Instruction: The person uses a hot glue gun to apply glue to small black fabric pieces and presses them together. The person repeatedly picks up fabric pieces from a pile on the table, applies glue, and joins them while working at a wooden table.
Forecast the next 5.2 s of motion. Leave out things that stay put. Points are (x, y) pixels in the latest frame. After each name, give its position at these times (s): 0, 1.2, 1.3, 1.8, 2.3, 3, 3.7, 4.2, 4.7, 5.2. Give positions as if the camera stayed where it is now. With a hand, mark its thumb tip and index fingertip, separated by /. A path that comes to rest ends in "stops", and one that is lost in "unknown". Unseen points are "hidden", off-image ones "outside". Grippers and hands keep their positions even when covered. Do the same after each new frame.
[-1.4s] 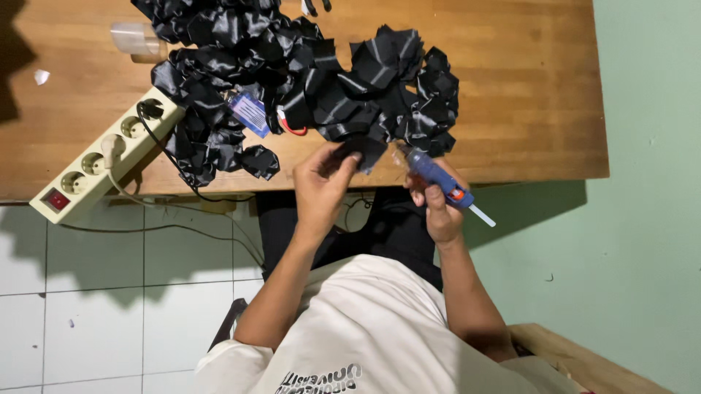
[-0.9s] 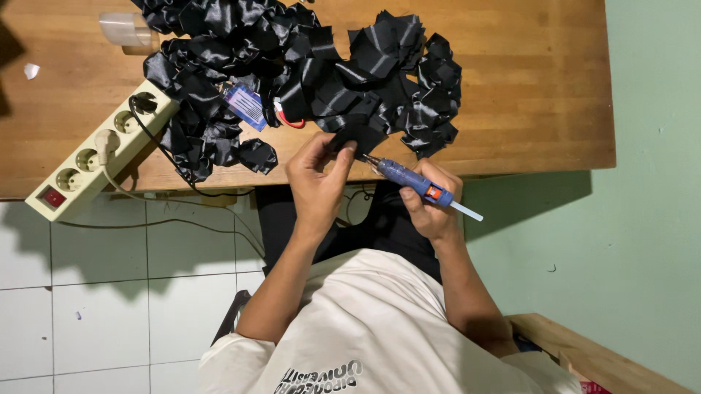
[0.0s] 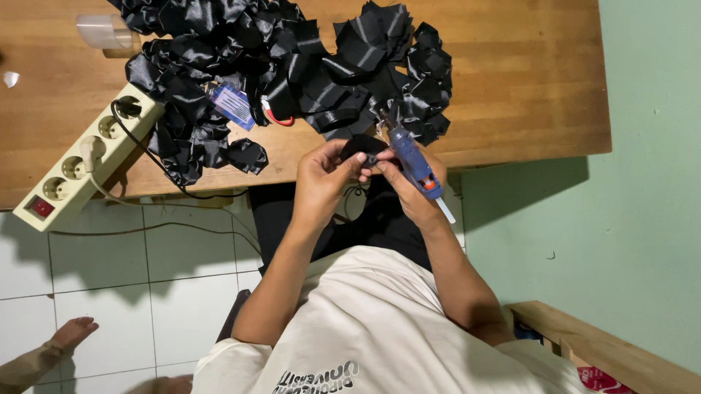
blue hot glue gun: (413, 161) (413, 152) (416, 146) (419, 141) (407, 167) (422, 157) (418, 150) (416, 147) (416, 148) (410, 143)
small black fabric piece: (364, 149) (364, 154) (368, 156) (362, 143) (353, 135) (364, 140) (375, 149) (373, 147) (373, 142) (369, 140)
left hand: (363, 157)/(363, 149) (372, 164)/(366, 147) (374, 165)/(367, 149) (359, 155)/(357, 151) (343, 144)/(349, 133) (358, 149)/(360, 144) (377, 164)/(379, 155) (368, 158)/(365, 158) (376, 157)/(370, 152) (366, 152)/(363, 151)
right hand: (377, 163)/(380, 156) (381, 157)/(389, 154) (387, 156)/(391, 146) (398, 149)/(390, 146) (395, 172)/(406, 178) (386, 166)/(391, 154) (385, 153)/(397, 146) (380, 155)/(388, 150) (379, 152)/(385, 144) (377, 151)/(383, 144)

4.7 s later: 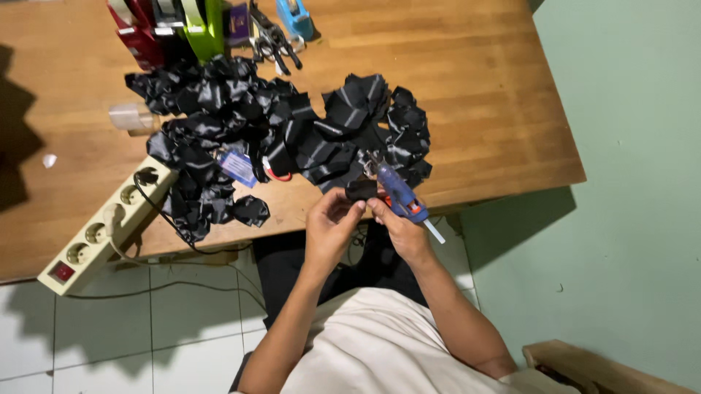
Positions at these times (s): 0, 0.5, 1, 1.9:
blue hot glue gun: (400, 193) (395, 189) (395, 182) (434, 165)
left hand: (365, 203)/(360, 199) (356, 200)/(353, 199) (352, 199)/(351, 200) (298, 161)/(270, 155)
right hand: (367, 198)/(372, 192) (367, 198)/(371, 192) (367, 195)/(371, 185) (411, 167)/(410, 162)

